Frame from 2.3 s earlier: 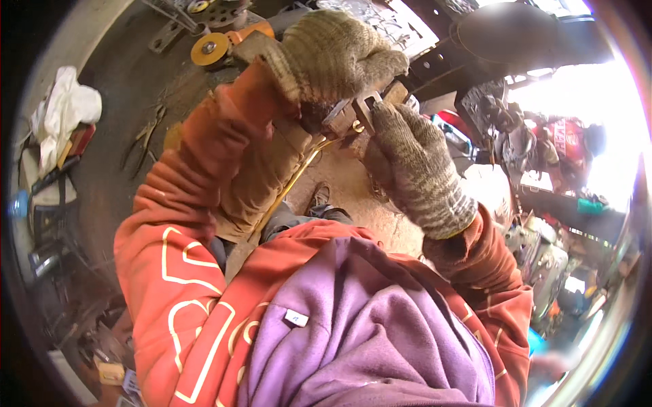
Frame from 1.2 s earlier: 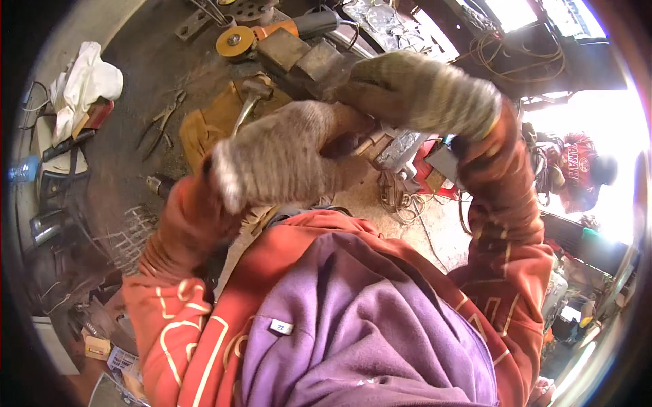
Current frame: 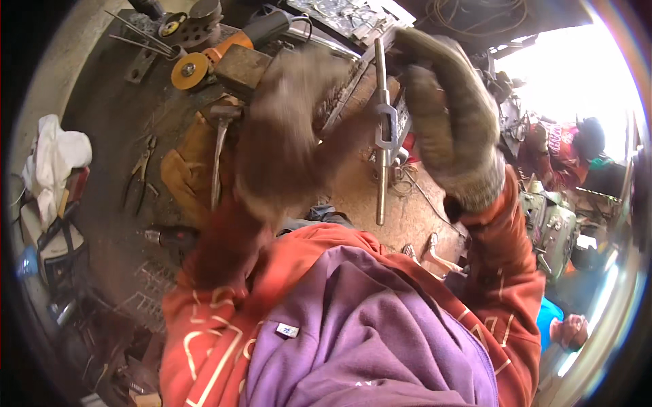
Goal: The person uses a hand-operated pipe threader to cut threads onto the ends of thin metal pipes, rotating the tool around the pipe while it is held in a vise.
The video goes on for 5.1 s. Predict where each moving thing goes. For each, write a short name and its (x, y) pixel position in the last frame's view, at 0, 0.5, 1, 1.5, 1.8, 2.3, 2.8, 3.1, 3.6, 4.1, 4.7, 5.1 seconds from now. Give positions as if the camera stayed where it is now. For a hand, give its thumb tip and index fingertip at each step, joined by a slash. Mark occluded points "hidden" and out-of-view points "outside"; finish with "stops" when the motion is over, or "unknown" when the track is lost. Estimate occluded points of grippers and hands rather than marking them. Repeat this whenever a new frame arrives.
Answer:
two-handled steel threading wrench: (385, 127) (369, 130) (367, 128) (377, 109) (382, 110) (374, 112) (391, 133) (374, 113) (382, 111) (389, 109) (369, 102) (382, 102)
left hand: (400, 115)/(382, 80) (355, 172)/(370, 122) (348, 88)/(342, 63) (431, 22)/outside (454, 203)/(448, 148) (300, 56)/(311, 28) (385, 116)/(386, 81) (340, 132)/(349, 88) (380, 40)/(397, 33) (396, 153)/(394, 110) (408, 48)/(417, 39) (405, 165)/(399, 110)
right hand: (408, 79)/(393, 40) (323, 95)/(324, 73) (367, 129)/(369, 142) (397, 104)/(364, 117) (289, 7)/outside (378, 102)/(357, 58) (347, 50)/outside (320, 52)/(303, 23) (281, 195)/(292, 89) (280, 52)/(270, 13) (271, 229)/(255, 140) (313, 44)/(290, 14)

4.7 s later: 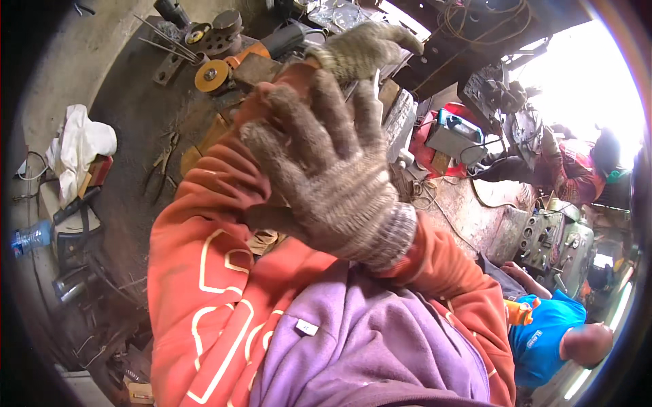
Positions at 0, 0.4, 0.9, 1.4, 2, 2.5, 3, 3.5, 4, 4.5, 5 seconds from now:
two-handled steel threading wrench: (373, 107) (376, 100) (367, 111) (383, 111) (365, 111) (363, 108) (380, 103) (350, 100) (370, 100) (368, 99) (383, 95)
left hand: (408, 57)/(418, 50) (396, 156)/(389, 106) (316, 71)/(329, 51) (209, 56)/(203, 51) (407, 206)/(415, 165) (381, 199)/(381, 175) (381, 137)/(381, 100) (364, 42)/(382, 31) (416, 153)/(416, 111) (360, 47)/(365, 26) (409, 153)/(399, 103)
right hand: (274, 211)/(263, 124) (322, 54)/(303, 28) (393, 95)/(374, 60) (475, 157)/(425, 80) (284, 88)/(286, 73) (321, 67)/(318, 58) (313, 60)/(309, 43) (312, 175)/(303, 114) (295, 54)/(290, 26) (357, 138)/(372, 79) (329, 37)/(326, 7)

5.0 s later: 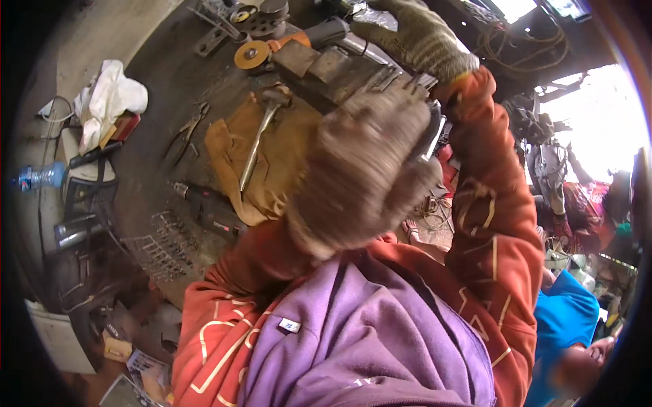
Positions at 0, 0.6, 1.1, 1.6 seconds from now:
two-handled steel threading wrench: (410, 97) (386, 114) (389, 108) (410, 112)
left hand: (427, 155)/(423, 105) (459, 85)/(461, 63) (371, 107)/(365, 87) (224, 43)/(217, 44)
right hand: (363, 33)/(362, 5) (261, 160)/(260, 92) (359, 54)/(353, 32) (429, 90)/(424, 66)

